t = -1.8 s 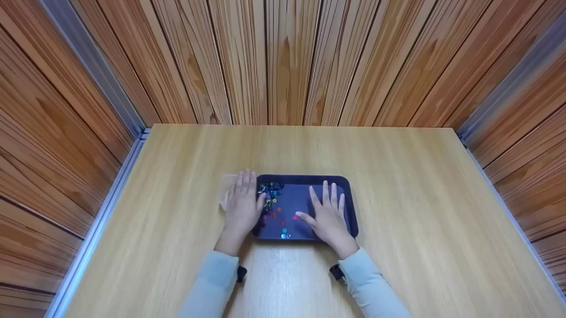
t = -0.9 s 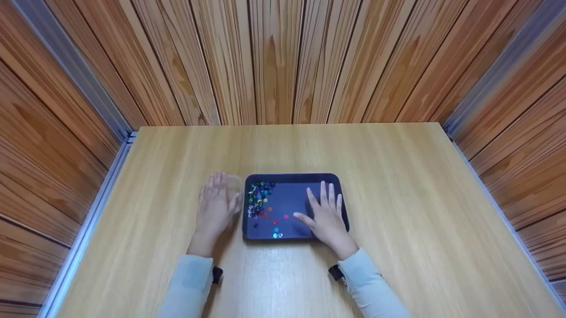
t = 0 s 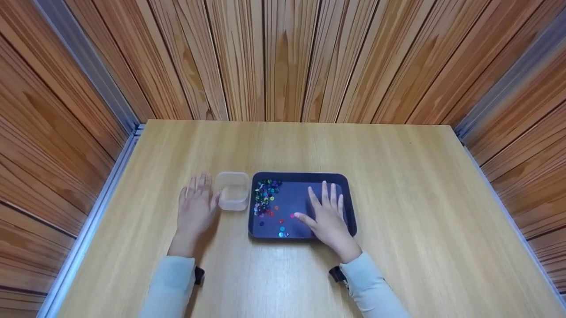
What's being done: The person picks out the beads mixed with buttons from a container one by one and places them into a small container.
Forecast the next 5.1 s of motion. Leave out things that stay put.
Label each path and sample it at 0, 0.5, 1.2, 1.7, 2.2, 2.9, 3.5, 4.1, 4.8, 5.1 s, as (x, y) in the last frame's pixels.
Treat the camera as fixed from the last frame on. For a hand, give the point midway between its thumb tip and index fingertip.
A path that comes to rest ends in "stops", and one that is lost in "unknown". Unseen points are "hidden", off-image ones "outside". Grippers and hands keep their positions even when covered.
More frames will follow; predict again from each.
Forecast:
small pale bead: hidden hidden hidden hidden hidden hidden hidden (266, 200) (261, 189) (255, 183)

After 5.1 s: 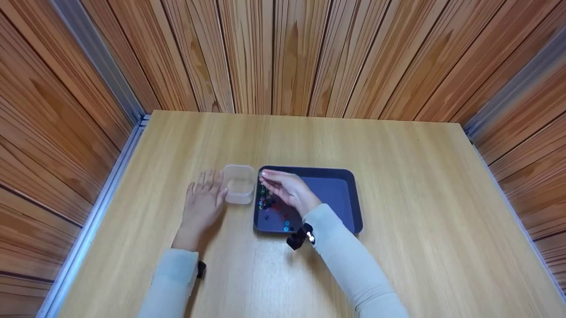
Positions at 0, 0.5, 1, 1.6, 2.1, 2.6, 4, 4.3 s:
small pale bead: (261, 177) (244, 174) (236, 179) (238, 181) hidden hidden hidden hidden
right hand: (267, 174) (250, 174) (241, 178) (242, 181) (247, 180) (273, 180) (272, 200) (271, 201)

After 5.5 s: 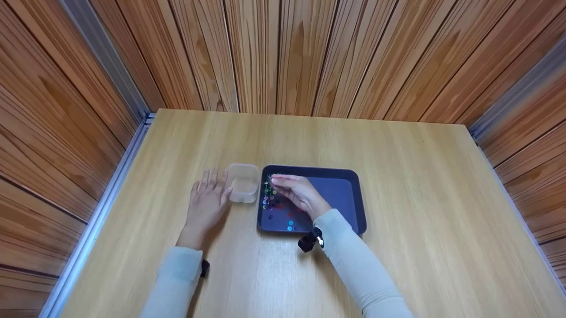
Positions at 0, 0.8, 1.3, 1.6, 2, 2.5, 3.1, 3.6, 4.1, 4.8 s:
dark patterned bead: (271, 180) (250, 174) (243, 181) stops
right hand: (276, 179) (255, 175) (248, 180) (248, 180) (251, 179) (266, 177) (277, 182) (278, 186) (276, 193) (270, 201)

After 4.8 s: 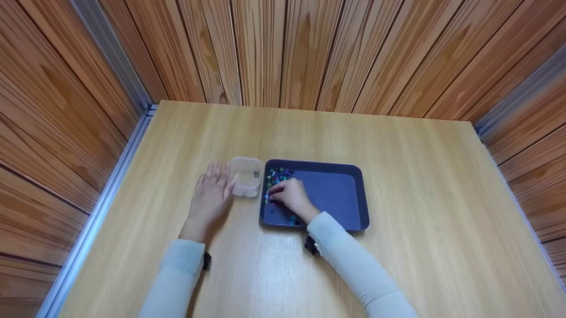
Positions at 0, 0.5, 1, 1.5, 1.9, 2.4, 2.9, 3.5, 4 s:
small red bead: hidden (271, 192) (273, 181) (267, 176) (258, 171) (250, 169) (248, 173) (248, 175) (247, 186)
right hand: (273, 195) (273, 192) (277, 180) (273, 174) (264, 170) (254, 169) (252, 173) (251, 174) (259, 169)

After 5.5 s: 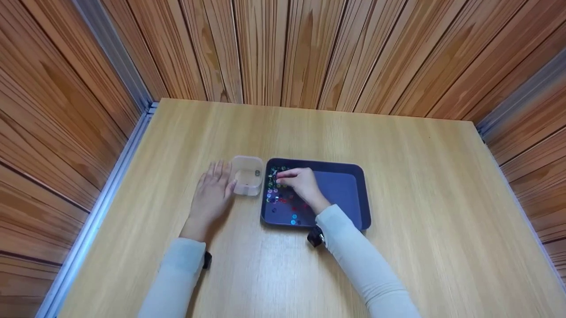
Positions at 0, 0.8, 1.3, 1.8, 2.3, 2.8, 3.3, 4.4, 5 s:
small green bead: hidden hidden hidden (275, 187) (279, 176) (274, 167) (254, 165) (250, 173) (258, 181)
right hand: (281, 179) (279, 184) (278, 187) (278, 186) (284, 175) (280, 165) (260, 164) (254, 172) (265, 168)

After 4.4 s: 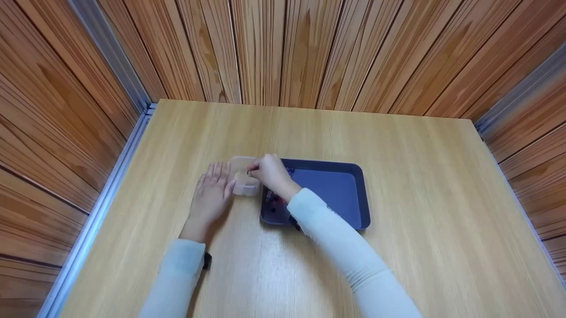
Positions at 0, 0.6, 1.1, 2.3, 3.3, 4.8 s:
small green bead: (249, 173) (256, 182) stops
small dark bead: hidden hidden hidden (274, 184) (273, 178) (249, 170)
right hand: (252, 172) (264, 168) (274, 174) (277, 185) (276, 179) (254, 169)

